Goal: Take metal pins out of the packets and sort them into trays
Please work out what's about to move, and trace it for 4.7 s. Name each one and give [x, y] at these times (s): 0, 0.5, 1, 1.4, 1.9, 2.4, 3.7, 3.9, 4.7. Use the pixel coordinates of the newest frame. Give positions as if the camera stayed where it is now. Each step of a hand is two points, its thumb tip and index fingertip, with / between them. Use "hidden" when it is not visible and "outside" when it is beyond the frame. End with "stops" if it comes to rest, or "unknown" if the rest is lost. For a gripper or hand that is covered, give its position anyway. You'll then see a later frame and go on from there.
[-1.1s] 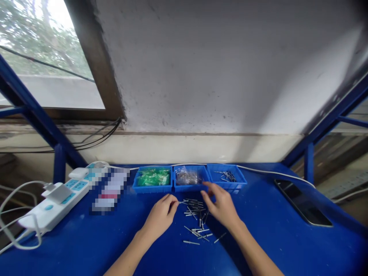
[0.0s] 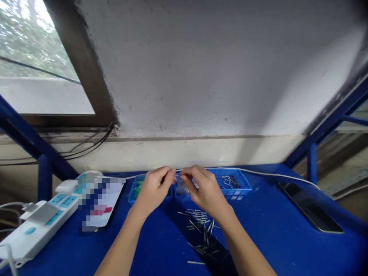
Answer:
silver metal pin: hidden hidden [190, 217] [181, 216] [185, 216] [185, 210] hidden hidden hidden
silver metal pin: hidden hidden hidden hidden hidden hidden [184, 225] [184, 219] [227, 186]
left hand: [174, 171]/[172, 184] [182, 217]/[187, 213] [182, 218]/[184, 221] [177, 215]/[179, 216] [179, 217]/[182, 216] [182, 217]/[182, 227] [178, 217]/[177, 230] [180, 220]/[181, 219] [190, 223]/[197, 222]
right hand: [184, 178]/[180, 177] [232, 159]/[233, 157] [196, 204]/[190, 204] [189, 214]/[185, 218] [190, 214]/[189, 222] [195, 210]/[194, 213] [190, 228]/[187, 228] [192, 222]/[191, 226] [224, 189]/[228, 179]

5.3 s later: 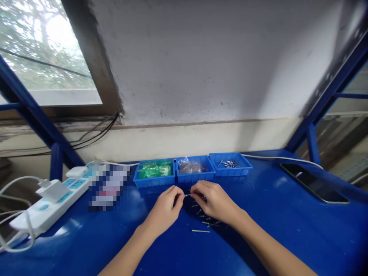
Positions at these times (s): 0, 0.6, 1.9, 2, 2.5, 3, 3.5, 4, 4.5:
silver metal pin: [187, 195] [188, 191] [185, 192] [187, 192] [206, 172] hidden hidden hidden hidden
silver metal pin: hidden hidden hidden hidden hidden [191, 199] [189, 191] [221, 161] hidden
left hand: [180, 194]/[182, 201] [182, 192]/[184, 200] [183, 194]/[185, 195] [182, 192]/[184, 197] [191, 203]/[190, 205] [183, 197]/[185, 203] [183, 192]/[185, 197] [199, 216]/[202, 216] [181, 193]/[183, 202]
right hand: [194, 194]/[192, 195] [192, 194]/[191, 190] [192, 190]/[192, 194] [191, 193]/[190, 192] [211, 173]/[209, 176] [197, 190]/[196, 188] [194, 191]/[195, 195] [224, 164]/[226, 161] [192, 197]/[190, 197]

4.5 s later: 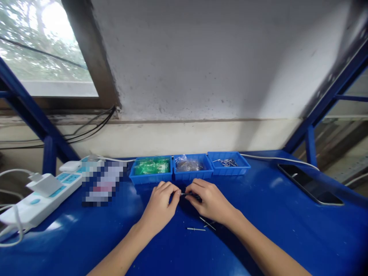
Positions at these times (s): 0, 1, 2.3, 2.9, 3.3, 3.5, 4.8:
silver metal pin: [184, 194] [220, 160] hidden hidden hidden hidden hidden
silver metal pin: hidden hidden [185, 190] [184, 193] [217, 161] hidden hidden
silver metal pin: [196, 229] [196, 229] [196, 229] [196, 229] [196, 229] [193, 228] [214, 160]
left hand: [179, 191]/[180, 200] [198, 212]/[199, 213] [179, 190]/[180, 197] [180, 191]/[181, 198] [195, 222]/[190, 213] [191, 229]/[189, 228] [199, 205]/[198, 191]
right hand: [190, 196]/[188, 195] [221, 163]/[223, 159] [191, 190]/[190, 193] [190, 193]/[189, 196] [222, 164]/[220, 163] [231, 160]/[236, 152] [214, 164]/[217, 161]

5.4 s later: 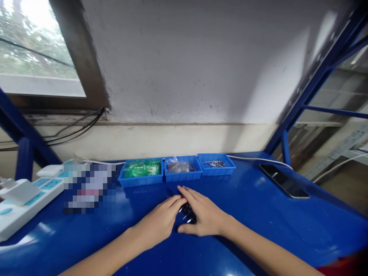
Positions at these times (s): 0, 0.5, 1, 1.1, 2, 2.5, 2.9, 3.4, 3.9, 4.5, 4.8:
pile of silver metal pins: [187, 213] [178, 211] [180, 221] stops
silver metal pin: hidden [169, 203] [170, 207] [170, 207] [213, 164] hidden hidden hidden hidden hidden hidden
silver metal pin: hidden hidden hidden hidden hidden [170, 204] [170, 203] [191, 183] hidden hidden hidden
left hand: [177, 213]/[190, 201] [164, 203]/[166, 207] [166, 204]/[167, 204] [166, 205]/[168, 204] [165, 206]/[166, 207] [163, 202]/[164, 208] [166, 203]/[167, 206] [162, 203]/[163, 202] [165, 204]/[164, 211] [167, 208]/[170, 205] [167, 207]/[170, 207]
right hand: [182, 237]/[179, 188] [169, 225]/[166, 200] [174, 210]/[172, 210] [174, 209]/[173, 209] [210, 166]/[214, 159] [177, 204]/[175, 196] [177, 204]/[177, 204] [196, 184]/[194, 185] [182, 200]/[181, 191] [176, 209]/[175, 210] [176, 209]/[176, 210]

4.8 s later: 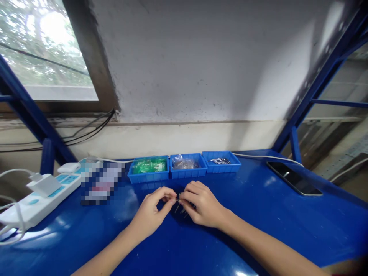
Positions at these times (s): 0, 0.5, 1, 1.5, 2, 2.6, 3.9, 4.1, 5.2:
silver metal pin: [177, 199] [177, 198] [177, 198] [212, 161] hidden hidden hidden hidden hidden
silver metal pin: hidden hidden hidden [174, 203] [178, 199] [178, 196] hidden hidden hidden
silver metal pin: hidden hidden hidden hidden hidden hidden [178, 199] [179, 201] [184, 184]
left hand: [173, 199]/[175, 199] [172, 199]/[174, 201] [172, 197]/[173, 205] [167, 201]/[168, 206] [170, 196]/[171, 203] [172, 197]/[175, 203] [173, 198]/[175, 202] [175, 203]/[176, 207] [174, 196]/[175, 200]
right hand: [182, 201]/[181, 202] [184, 197]/[184, 202] [182, 201]/[181, 201] [210, 166]/[212, 162] [183, 198]/[181, 197] [182, 200]/[181, 199] [183, 200]/[181, 203] [184, 201]/[181, 203] [195, 181]/[194, 184]

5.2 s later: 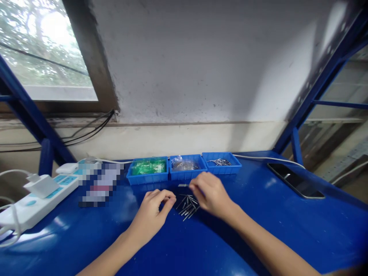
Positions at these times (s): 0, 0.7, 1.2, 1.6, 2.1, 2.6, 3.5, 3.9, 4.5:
silver metal pin: hidden [179, 199] [180, 197] [180, 197] [222, 160] hidden hidden hidden hidden
silver metal pin: hidden hidden hidden hidden hidden [173, 201] [182, 198] [182, 197] [219, 162]
left hand: [174, 198]/[175, 202] [172, 197]/[175, 205] [173, 196]/[173, 205] [174, 192]/[172, 205] [178, 200]/[178, 204] [167, 202]/[170, 204] [177, 197]/[179, 200] [176, 197]/[178, 203] [172, 209]/[172, 212]
right hand: [195, 184]/[194, 186] [181, 200]/[181, 200] [182, 202]/[181, 198] [183, 200]/[183, 200] [222, 163]/[226, 155] [185, 196]/[183, 187] [185, 194]/[186, 199] [187, 192]/[187, 195] [220, 161]/[226, 153]

